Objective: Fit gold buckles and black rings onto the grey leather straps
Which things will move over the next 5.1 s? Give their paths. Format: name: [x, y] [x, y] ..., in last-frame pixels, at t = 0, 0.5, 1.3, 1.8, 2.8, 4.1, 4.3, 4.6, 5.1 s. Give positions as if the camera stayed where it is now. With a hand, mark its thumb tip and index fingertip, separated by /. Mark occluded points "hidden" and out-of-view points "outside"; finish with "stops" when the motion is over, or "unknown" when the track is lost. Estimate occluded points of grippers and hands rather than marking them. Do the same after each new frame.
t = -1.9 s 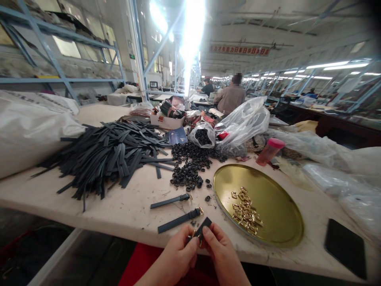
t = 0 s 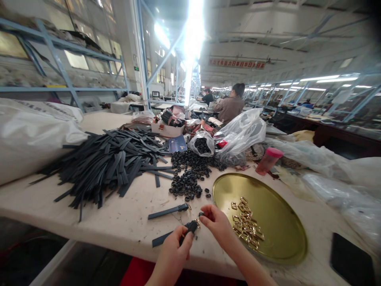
grey leather strap: [185, 234] [189, 238] [189, 239] [184, 256] [189, 262] [188, 271] [184, 251] [176, 209] [170, 227]
gold buckle: [198, 223] [198, 225] [192, 241] [195, 250] [209, 255] [206, 267] [198, 250] [190, 215] [193, 217]
black ring: [201, 214] [199, 229] hidden hidden [197, 261] hidden hidden [181, 207] [187, 217]
grey leather strap: [157, 180] [157, 180] [157, 180] [157, 180] [157, 180] [157, 180] [157, 180] [157, 180] [151, 193]
left hand: [192, 233]/[191, 242] [195, 238]/[197, 247] [191, 237]/[194, 230] [192, 253]/[189, 251] [198, 268]/[201, 258] [188, 275]/outside [184, 252]/[184, 273] [172, 206]/[170, 216] [152, 201]/[157, 204]
right hand: [201, 218]/[201, 217] [201, 226]/[202, 232] [199, 226]/[195, 232] [198, 247]/[193, 253] [199, 249]/[198, 255] [193, 261]/[191, 267] [189, 243]/[187, 248] [183, 213]/[182, 217] [198, 203]/[196, 205]

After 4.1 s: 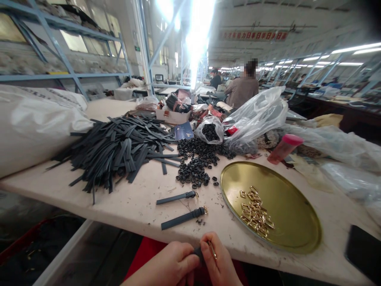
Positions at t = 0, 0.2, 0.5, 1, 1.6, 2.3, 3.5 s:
grey leather strap: [195, 253] [192, 235] [183, 196] [178, 212] stops
gold buckle: [213, 250] [206, 235] [197, 202] [200, 204] stops
black ring: hidden hidden [188, 194] [194, 203] hidden hidden hidden
grey leather strap: [164, 168] [164, 168] [164, 168] [158, 178] [178, 221] [193, 251] [202, 267]
black ring: hidden hidden hidden hidden [203, 188] [209, 217] [204, 224]
left hand: [197, 258]/[197, 279] [191, 237]/[192, 256] [179, 193]/[177, 202] [159, 187]/[164, 190] [186, 205]/[189, 209] [201, 234]/[203, 236] [207, 239]/[207, 239]
right hand: [201, 246]/[199, 251] [197, 229]/[194, 233] [190, 200]/[189, 204] [205, 191]/[203, 192] [203, 190]/[204, 190] [208, 212]/[208, 217] [204, 218]/[205, 223]

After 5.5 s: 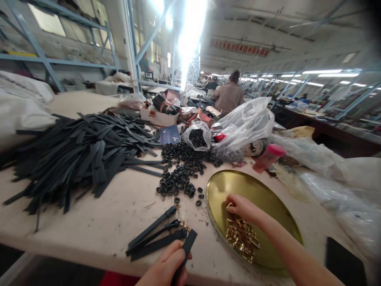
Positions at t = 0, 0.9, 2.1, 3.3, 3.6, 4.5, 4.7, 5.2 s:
grey leather strap: [184, 254] [179, 285] [178, 252] outside outside [173, 274] [174, 285] outside
gold buckle: [229, 206] [189, 272] [175, 250] [180, 285] [180, 282] [193, 263] [195, 281] outside
black ring: [198, 203] [198, 203] [198, 203] [187, 267] [185, 267] [181, 269] hidden hidden
left hand: [187, 250]/[190, 265] outside [185, 259]/[183, 251] [179, 283]/[180, 271] [179, 284]/[172, 282] [179, 279]/[177, 276] outside outside
right hand: [230, 209]/[228, 207] [189, 269]/[190, 275] [194, 228]/[187, 248] [195, 264]/[185, 281] [186, 284]/outside [182, 263]/[185, 265] [182, 282]/outside outside

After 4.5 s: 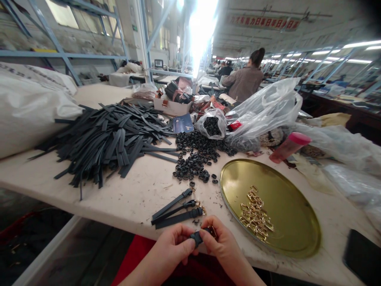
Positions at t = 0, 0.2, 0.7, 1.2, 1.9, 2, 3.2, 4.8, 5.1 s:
grey leather strap: [193, 238] [194, 247] [200, 280] [196, 260] [175, 212] [174, 213] hidden [177, 213] [177, 213]
gold buckle: [210, 231] [212, 245] [217, 274] [203, 232] [193, 201] [193, 200] hidden hidden hidden
grey leather strap: hidden hidden hidden hidden [136, 159] [139, 171] [181, 201] hidden [199, 221]
gold buckle: hidden hidden hidden hidden hidden hidden hidden [252, 187] [233, 197]
left hand: [200, 241]/[197, 239] [200, 251]/[198, 248] outside/[205, 281] [201, 261]/[203, 283] [135, 171]/[136, 174] [140, 177]/[138, 178] [179, 203]/[183, 212] unknown
right hand: [200, 231]/[202, 234] [201, 245]/[202, 249] [205, 279]/[204, 284] [199, 251]/[195, 257] [190, 205]/[190, 197] [191, 204]/[190, 196] [200, 183]/[196, 183] [253, 193]/[251, 197] [235, 200]/[235, 203]

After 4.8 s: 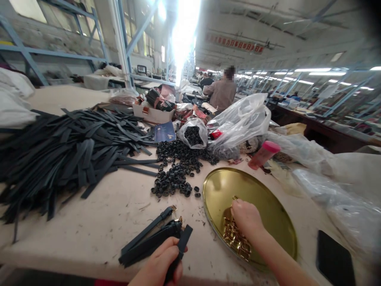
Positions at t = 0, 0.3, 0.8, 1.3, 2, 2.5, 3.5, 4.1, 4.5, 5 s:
grey leather strap: hidden [176, 258] outside outside [171, 277] outside outside outside outside [163, 276]
black ring: hidden hidden hidden hidden hidden outside hidden hidden [167, 281] [161, 282]
gold buckle: [234, 200] [216, 216] [194, 264] [183, 269] [187, 257] hidden hidden [194, 269] [188, 276] [179, 273]
right hand: [235, 207]/[234, 211] [218, 219]/[218, 223] [190, 276]/[187, 256] [183, 274]/[180, 253] [190, 263]/[186, 244] [183, 275]/[181, 282] [186, 259]/[186, 272] [196, 260]/[188, 261] [184, 272]/[187, 273] [176, 276]/outside

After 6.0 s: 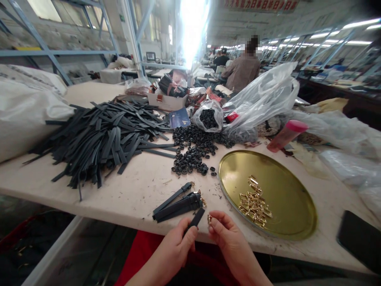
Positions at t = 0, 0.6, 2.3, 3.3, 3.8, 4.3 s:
grey leather strap: [192, 226] [197, 226] hidden [189, 221] [189, 218] [188, 215]
gold buckle: [210, 219] [198, 225] hidden hidden hidden [190, 214]
black ring: [214, 174] [214, 174] [210, 172] [196, 214] stops
right hand: [210, 221]/[209, 217] [201, 221]/[196, 220] [210, 173]/[210, 175] [200, 213]/[192, 207] [198, 207]/[191, 206] unknown

